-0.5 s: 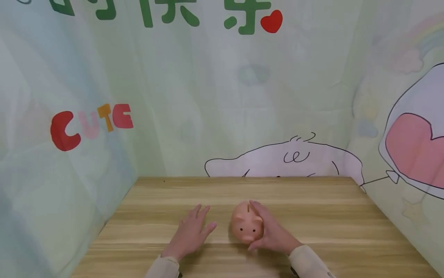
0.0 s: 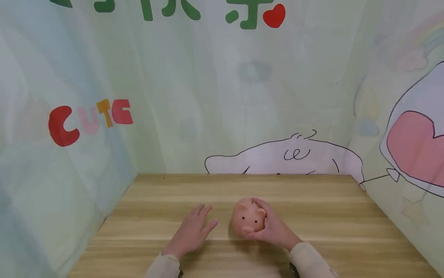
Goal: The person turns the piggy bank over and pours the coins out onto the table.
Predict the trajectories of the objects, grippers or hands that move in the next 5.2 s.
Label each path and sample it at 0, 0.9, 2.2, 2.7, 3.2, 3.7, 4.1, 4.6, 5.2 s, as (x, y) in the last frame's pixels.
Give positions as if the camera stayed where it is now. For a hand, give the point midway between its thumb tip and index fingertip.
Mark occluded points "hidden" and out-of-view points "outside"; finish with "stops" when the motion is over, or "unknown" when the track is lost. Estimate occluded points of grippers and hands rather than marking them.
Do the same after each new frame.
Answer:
pink piggy bank: (248, 217) (249, 209) (249, 215) (253, 215) (257, 227) (263, 229) (259, 224) (253, 223) (253, 221)
black round plug: hidden (238, 213) (238, 213) (228, 207) (197, 228) (197, 236) (194, 234) stops
left hand: (207, 211) (228, 213) (227, 213) (217, 206) (185, 227) (193, 224) (237, 215) (236, 208) (237, 214)
right hand: (240, 214) (250, 203) (247, 210) (253, 208) (253, 213) (256, 218) (251, 214) (253, 210) (253, 214)

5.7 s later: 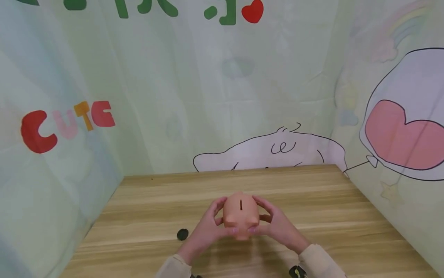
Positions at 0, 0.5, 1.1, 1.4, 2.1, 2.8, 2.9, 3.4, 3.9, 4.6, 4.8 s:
left hand: (225, 210) (225, 210) (225, 210) (224, 211) (222, 211) (221, 204) (221, 208) (216, 217) (222, 206) stops

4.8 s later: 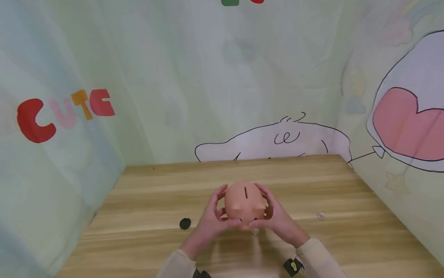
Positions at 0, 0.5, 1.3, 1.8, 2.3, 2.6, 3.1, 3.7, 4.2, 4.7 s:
pink piggy bank: (245, 205) (245, 211) (242, 207) (242, 211) (240, 215) (240, 211) (239, 216) (241, 208) (241, 206) (244, 209)
left hand: (225, 198) (229, 208) (224, 196) (222, 200) (220, 206) (222, 205) (222, 197) (226, 199) stops

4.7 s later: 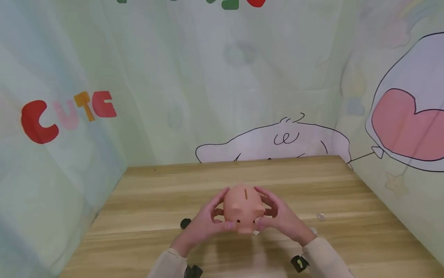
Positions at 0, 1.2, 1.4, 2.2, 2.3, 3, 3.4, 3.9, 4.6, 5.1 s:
left hand: (225, 202) (224, 212) (224, 208) (223, 201) stops
right hand: (245, 200) (244, 209) (244, 208) (244, 203) (244, 204) (242, 205) (242, 202) (241, 203) (244, 203) (244, 210)

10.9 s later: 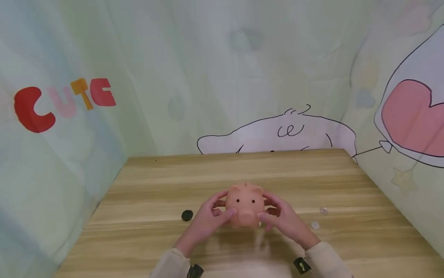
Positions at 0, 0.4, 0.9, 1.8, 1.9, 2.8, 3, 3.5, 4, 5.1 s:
pink piggy bank: (245, 205) (243, 209) (244, 211) (245, 204) (246, 204) (246, 203) (247, 205) (248, 217) (247, 214) (246, 210)
left hand: (226, 198) (223, 200) (225, 204) (228, 201) (228, 202) (228, 201) (227, 197) (228, 209) (226, 208) (228, 203)
right hand: (248, 201) (246, 203) (247, 205) (249, 202) (249, 202) (249, 202) (250, 201) (253, 209) (253, 208) (248, 206)

